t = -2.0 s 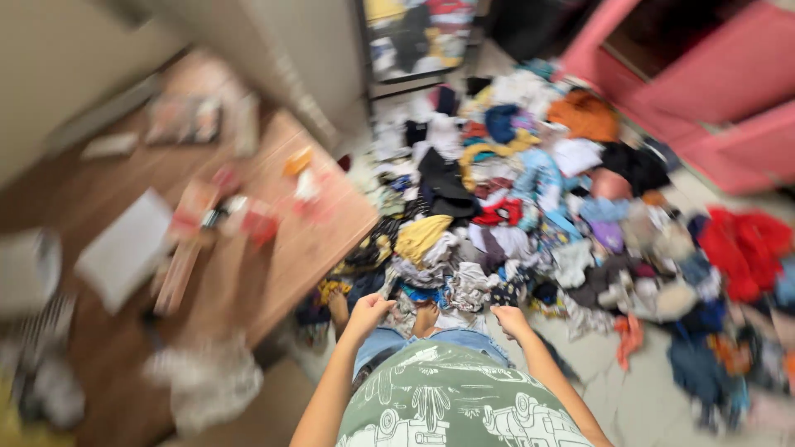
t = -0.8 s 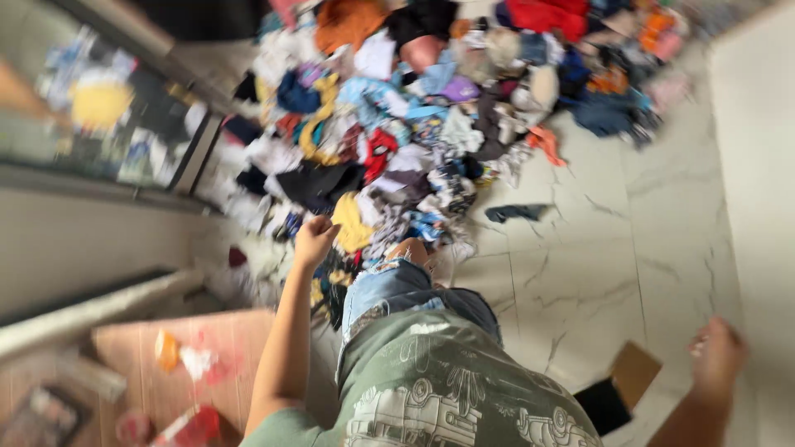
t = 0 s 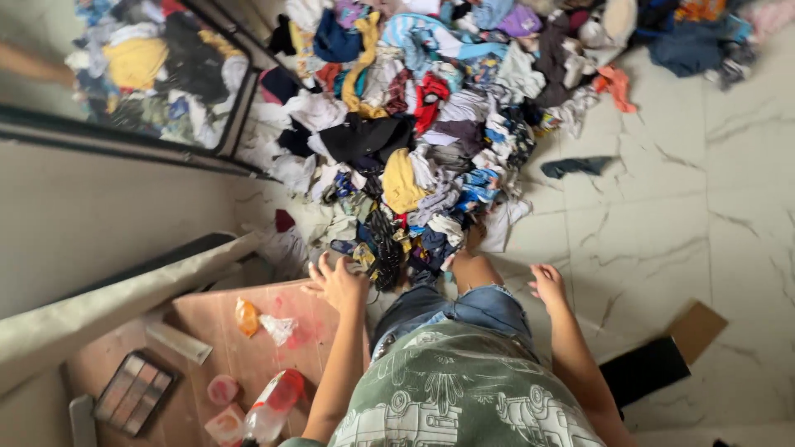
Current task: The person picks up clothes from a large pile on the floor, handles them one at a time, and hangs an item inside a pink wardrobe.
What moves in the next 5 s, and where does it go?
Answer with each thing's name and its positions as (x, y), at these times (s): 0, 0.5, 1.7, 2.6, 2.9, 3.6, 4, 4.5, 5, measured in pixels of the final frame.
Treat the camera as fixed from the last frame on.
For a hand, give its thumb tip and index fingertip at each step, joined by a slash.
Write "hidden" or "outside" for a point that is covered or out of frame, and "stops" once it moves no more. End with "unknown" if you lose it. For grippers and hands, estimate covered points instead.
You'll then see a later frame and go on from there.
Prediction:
left hand: (357, 276)/(352, 263) (357, 272)/(344, 259) (413, 73)/(411, 28) (369, 59)/(392, 51) (340, 55)/(360, 47) (275, 80)/(295, 74) (332, 109)/(351, 107) (385, 134)/(410, 140) (329, 4)/(354, 1)
right hand: (532, 262)/(532, 263) (714, 345)/(701, 344) (629, 225)/(622, 226) (385, 279)/(392, 280) (343, 262)/(358, 265) (336, 270)/(352, 264) (336, 273)/(363, 275) (342, 278)/(367, 278) (338, 281)/(357, 277)

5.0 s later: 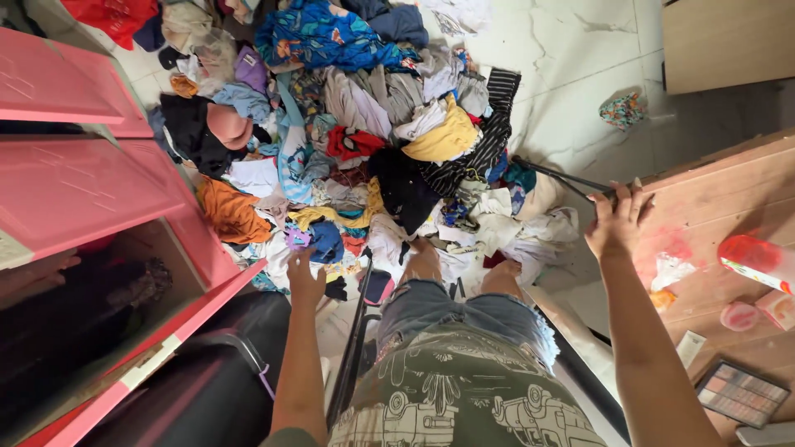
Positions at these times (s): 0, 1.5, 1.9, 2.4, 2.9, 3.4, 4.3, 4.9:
black-framed standing mirror: (356, 354) (356, 354) (356, 354) (356, 354) (375, 406) (393, 423) outside outside
left hand: (324, 270)/(315, 249) (342, 254)/(337, 237) (349, 305)/(341, 289) (383, 268)/(378, 249) (350, 382)/(343, 389) (351, 382)/(340, 394) (383, 98)/(366, 90) (323, 292)/(306, 289)
right hand: (596, 216)/(593, 197) (594, 219)/(592, 199) (597, 219)/(593, 198) (596, 219)/(593, 199) (601, 214)/(596, 202) (597, 215)/(594, 205) (581, 191)/(586, 201) (506, 150)/(510, 149)

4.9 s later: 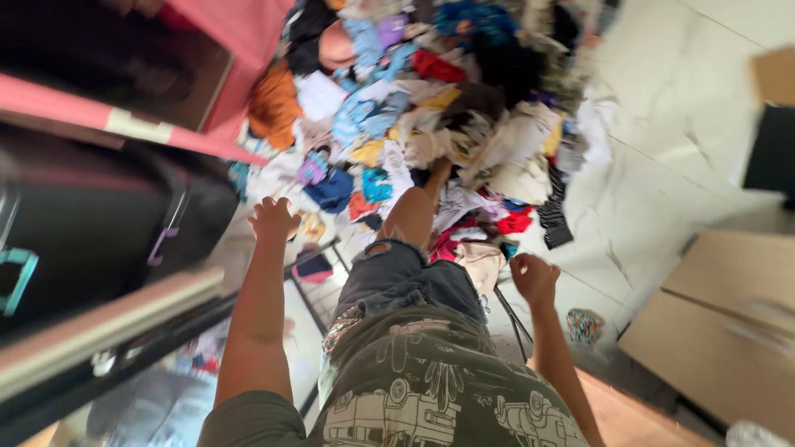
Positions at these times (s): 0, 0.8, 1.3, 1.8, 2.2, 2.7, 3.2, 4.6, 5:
black-framed standing mirror: (174, 397) (185, 432) (217, 440) (275, 409) (265, 442) outside outside outside (328, 409)
left hand: (296, 219)/(287, 205) (255, 306)/(248, 305) (287, 304)/(285, 306) (336, 282)/(334, 292) (280, 241)/(271, 245) (286, 305)/(283, 312) (305, 309)/(303, 318) (370, 309)/(380, 317) (195, 205)/(183, 194)
right hand: (513, 260)/(516, 263) (442, 226)/(447, 225) (459, 220)/(462, 221) (463, 184)/(466, 186) (478, 183)/(482, 185) (477, 183)/(480, 185) (410, 147)/(411, 146) (397, 147)/(402, 144) (391, 174)/(395, 177)

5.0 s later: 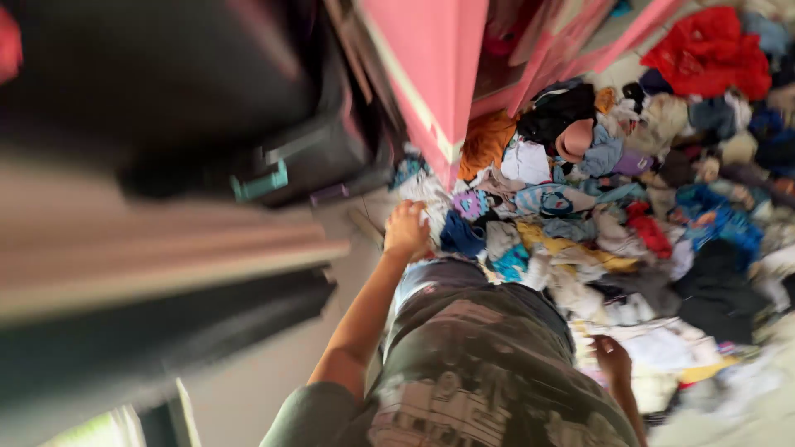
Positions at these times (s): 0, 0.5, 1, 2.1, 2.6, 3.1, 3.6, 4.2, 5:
black-framed standing mirror: outside (547, 436) stops
pink wardrobe door with brand sticker: (429, 75) outside outside outside outside outside outside stops
plain pink wardrobe door: (547, 50) (547, 50) (547, 50) outside outside outside outside outside outside
left hand: (428, 227)/(425, 211) (466, 113)/(469, 97) outside outside outside unknown
right hand: (594, 328)/(590, 328) (489, 308)/(487, 304) (507, 323)/(502, 316) outside outside outside outside outside outside

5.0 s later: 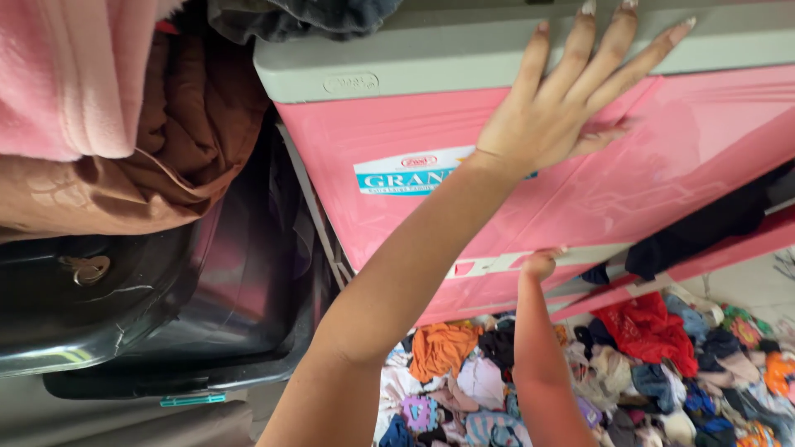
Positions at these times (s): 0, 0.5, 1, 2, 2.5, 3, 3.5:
plain pink wardrobe door: (634, 186) (521, 305) stops
right hand: (557, 234)/(539, 239) (549, 278)/(522, 286) outside outside outside outside outside

